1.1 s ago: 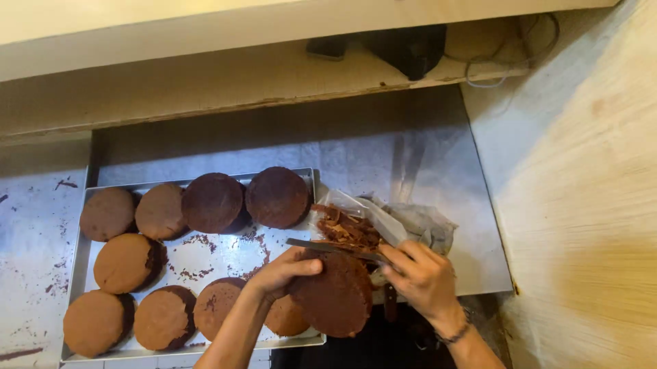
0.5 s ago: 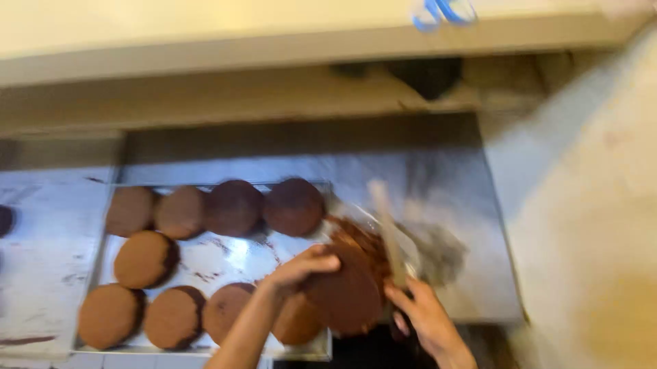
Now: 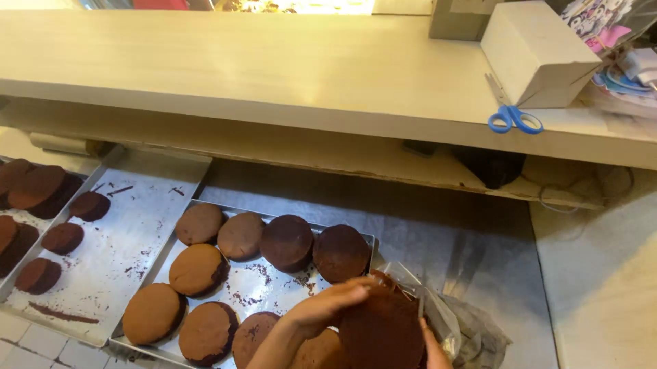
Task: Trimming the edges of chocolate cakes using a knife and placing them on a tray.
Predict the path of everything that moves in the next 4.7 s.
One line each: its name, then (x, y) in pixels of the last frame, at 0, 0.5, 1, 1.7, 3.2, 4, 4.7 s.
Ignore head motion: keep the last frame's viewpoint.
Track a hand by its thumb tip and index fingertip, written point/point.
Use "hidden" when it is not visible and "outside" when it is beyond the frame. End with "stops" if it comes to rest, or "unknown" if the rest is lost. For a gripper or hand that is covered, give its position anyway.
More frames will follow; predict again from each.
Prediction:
round dark chocolate cake: (381, 330) (368, 333) (371, 346) (389, 354) (379, 363) (386, 326) (348, 322)
long knife with black handle: (421, 307) (423, 330) (413, 339) (421, 303) (419, 347) (426, 328) (433, 313)
left hand: (363, 299)/(378, 293) (341, 298)/(367, 297) (359, 296)/(373, 300) (395, 325)/(402, 328) (374, 335)/(398, 325) (361, 300)/(380, 293) (303, 312)/(318, 297)
right hand: (418, 337)/(408, 332) (443, 360)/(448, 347) (438, 367)/(437, 345) (430, 350)/(431, 337) (438, 368)/(439, 346) (483, 287)/(487, 274) (386, 323)/(390, 305)

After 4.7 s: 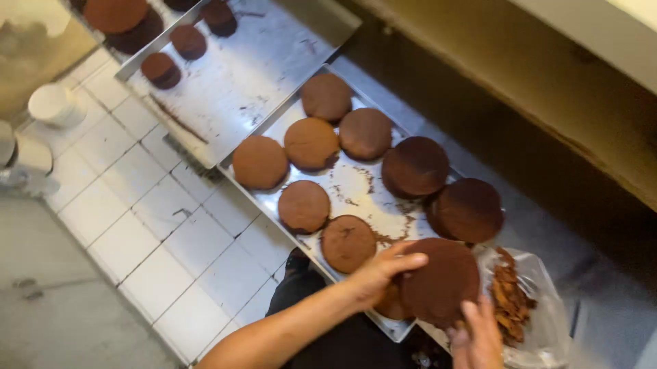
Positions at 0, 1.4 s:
round dark chocolate cake: (439, 283) (352, 247)
left hand: (416, 257)/(426, 245) (332, 234)/(334, 224)
right hand: (474, 304)/(476, 286) (370, 252)/(383, 240)

